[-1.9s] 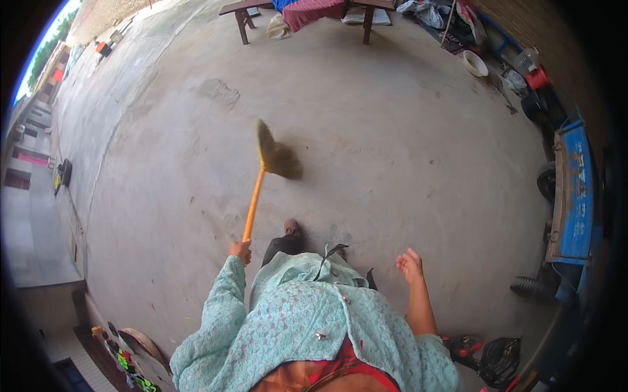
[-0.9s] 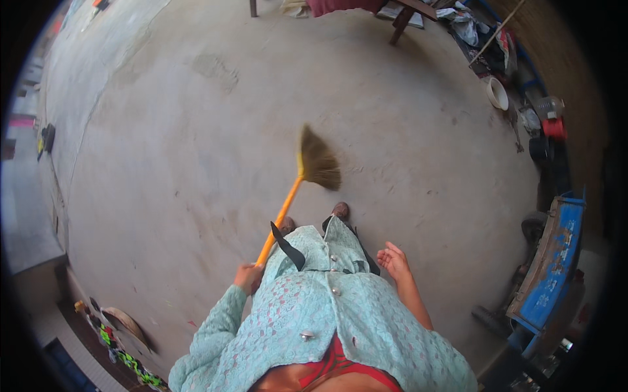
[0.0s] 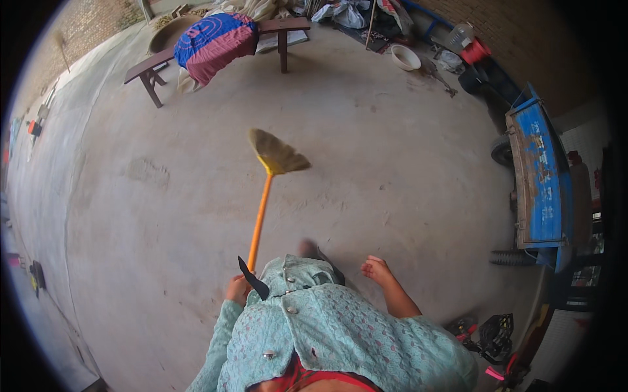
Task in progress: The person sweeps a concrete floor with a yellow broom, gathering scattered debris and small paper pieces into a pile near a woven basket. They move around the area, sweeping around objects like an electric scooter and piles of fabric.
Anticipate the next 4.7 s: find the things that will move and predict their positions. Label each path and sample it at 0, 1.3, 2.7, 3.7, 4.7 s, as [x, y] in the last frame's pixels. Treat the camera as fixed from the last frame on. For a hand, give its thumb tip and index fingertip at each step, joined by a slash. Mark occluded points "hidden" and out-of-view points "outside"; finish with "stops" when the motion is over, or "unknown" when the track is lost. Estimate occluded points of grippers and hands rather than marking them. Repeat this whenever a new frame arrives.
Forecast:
yellow straw broom with orange handle: [266, 194] [162, 191] [126, 166] [142, 121] [138, 173]
left hand: [251, 273]/[253, 277] [189, 250]/[192, 253] [153, 198]/[155, 200] [153, 142]/[155, 142] [152, 210]/[157, 214]
right hand: [368, 262]/[368, 256] [304, 170]/[307, 163] [224, 99]/[227, 99] [236, 85]/[240, 87] [186, 98]/[188, 101]

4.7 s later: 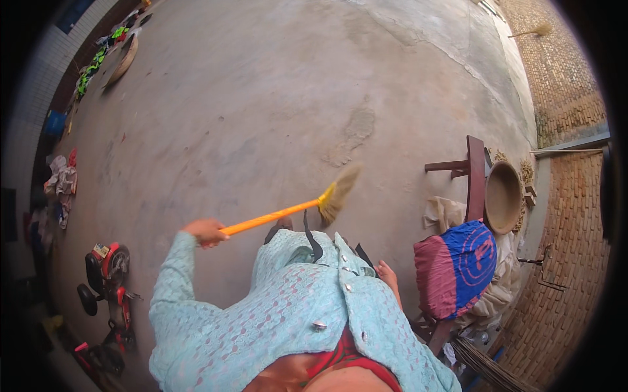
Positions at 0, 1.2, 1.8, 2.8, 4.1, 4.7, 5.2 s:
yellow straw broom with orange handle: [292, 210] [259, 163] [256, 173] [261, 155] [211, 153] [257, 111] [222, 87]
left hand: [228, 240]/[225, 242] [217, 226]/[213, 216] [224, 227]/[223, 216] [240, 220]/[241, 220] [241, 244]/[244, 242] [236, 252]/[240, 251] [237, 244]/[240, 243]
right hand: [379, 267]/[380, 261] [375, 255]/[373, 249] [292, 188]/[298, 184] [295, 156]/[293, 159] [251, 135]/[243, 133] [281, 97]/[282, 102] [246, 89]/[242, 85]

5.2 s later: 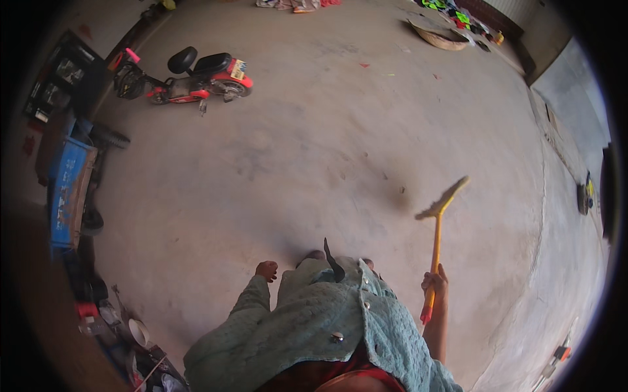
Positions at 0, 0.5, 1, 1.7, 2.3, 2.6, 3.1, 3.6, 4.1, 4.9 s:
yellow straw broom with orange handle: [437, 240] [353, 210] [423, 246] [446, 211] [370, 168] [424, 191] [452, 168] [365, 121] [434, 161] [452, 123]
left hand: [276, 265]/[278, 265] [275, 279]/[276, 282] [290, 263]/[290, 264] [279, 273]/[280, 276] [298, 205]/[299, 207] [303, 213]/[305, 219] [310, 200]/[310, 202] [289, 228]/[290, 231] [302, 212]/[302, 216] [312, 201]/[314, 204]
right hand: [432, 274]/[438, 262] [378, 225]/[376, 223] [438, 277]/[434, 274] [450, 243]/[450, 231] [396, 192]/[391, 187] [449, 214]/[444, 212] [461, 197]/[460, 188] [384, 138]/[379, 135] [457, 185]/[452, 185] [469, 151]/[464, 143]

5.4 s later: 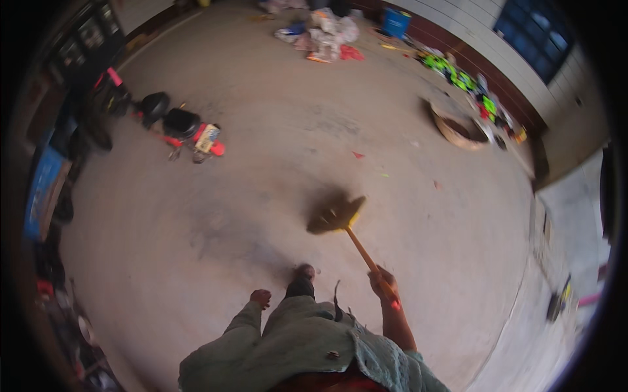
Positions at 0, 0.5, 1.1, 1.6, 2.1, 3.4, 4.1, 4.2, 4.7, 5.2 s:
yellow straw broom with orange handle: [359, 246] [418, 260] [364, 192] [404, 240] [463, 285] [397, 163] [478, 224] [478, 214] [436, 173] [468, 218]
bright red triangular scrap: [358, 155] [358, 155] [358, 155] [358, 155] [358, 155] [358, 155] [358, 155] [358, 155] [358, 155] [435, 206]
thin neon green scrap: [384, 174] [384, 174] [384, 174] [384, 174] [384, 174] [384, 174] [456, 267] [461, 280] stops
left hand: [270, 294]/[271, 295] [268, 275]/[269, 277] [260, 303]/[260, 302] [275, 268]/[274, 270] [305, 247]/[302, 247] [303, 208]/[302, 210] [340, 186]/[338, 189] [335, 191]/[332, 194] [321, 195]/[317, 198] [341, 194]/[338, 197]
right hand: [379, 270]/[374, 268] [427, 277]/[425, 278] [377, 218]/[373, 211] [419, 271]/[416, 270] [467, 298]/[463, 299] [410, 180]/[406, 182] [476, 236]/[477, 236] [476, 231]/[477, 230] [442, 197]/[438, 195] [469, 237]/[469, 236]

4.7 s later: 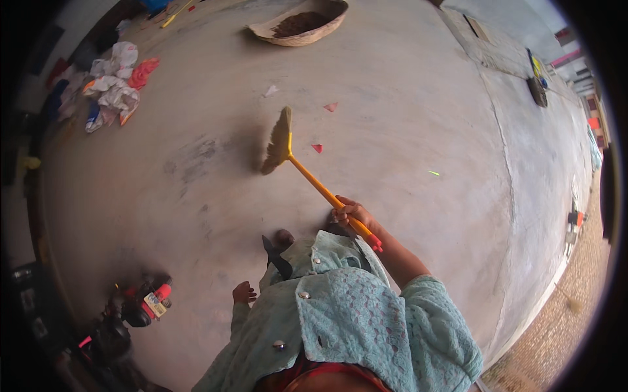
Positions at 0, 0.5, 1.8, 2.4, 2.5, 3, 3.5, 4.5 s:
yellow straw broom with orange handle: [311, 177] [392, 176] [234, 102] [321, 104] [348, 101] [368, 81] [249, 96] [410, 94]
bright red triangular scrap: [317, 148] [348, 141] [370, 140] stops
left hand: [247, 283]/[248, 282] [256, 277]/[258, 274] [232, 224]/[234, 223] [235, 224]/[238, 226] [237, 210]/[239, 212] [238, 208]/[241, 209] [234, 237]/[238, 240] [232, 199]/[234, 200]
right hand: [340, 211]/[335, 197] [407, 204]/[407, 199] [265, 117]/[260, 113] [355, 117]/[354, 118] [381, 116]/[378, 116] [394, 115]/[389, 103] [275, 107]/[270, 104] [413, 115]/[414, 111]

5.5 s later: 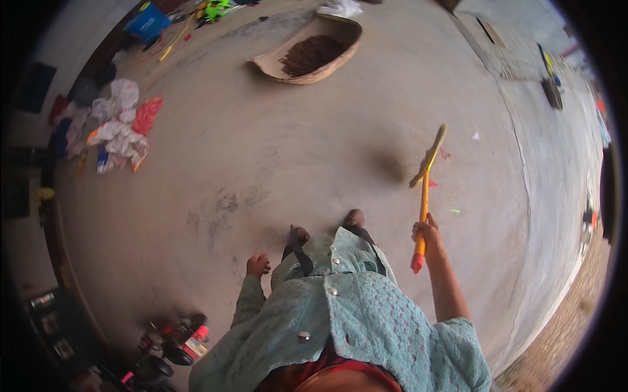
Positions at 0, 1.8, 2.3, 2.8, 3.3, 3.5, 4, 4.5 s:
yellow straw broom with orange handle: [425, 193] [336, 162] [406, 150] [351, 141] [280, 113] [261, 111] [232, 47] [247, 22]
left hand: [265, 256]/[267, 254] [330, 226]/[326, 231] [381, 205]/[379, 213] [264, 223]/[265, 225] [253, 190]/[254, 192] [241, 168]/[242, 170] [233, 189]/[237, 192] [228, 176]/[232, 178]
right hand: [418, 225]/[425, 212] [384, 227]/[381, 226] [384, 169]/[384, 170] [363, 151]/[364, 153] [332, 124]/[320, 130] [313, 117]/[304, 124] [282, 52]/[273, 58] [268, 32]/[269, 32]

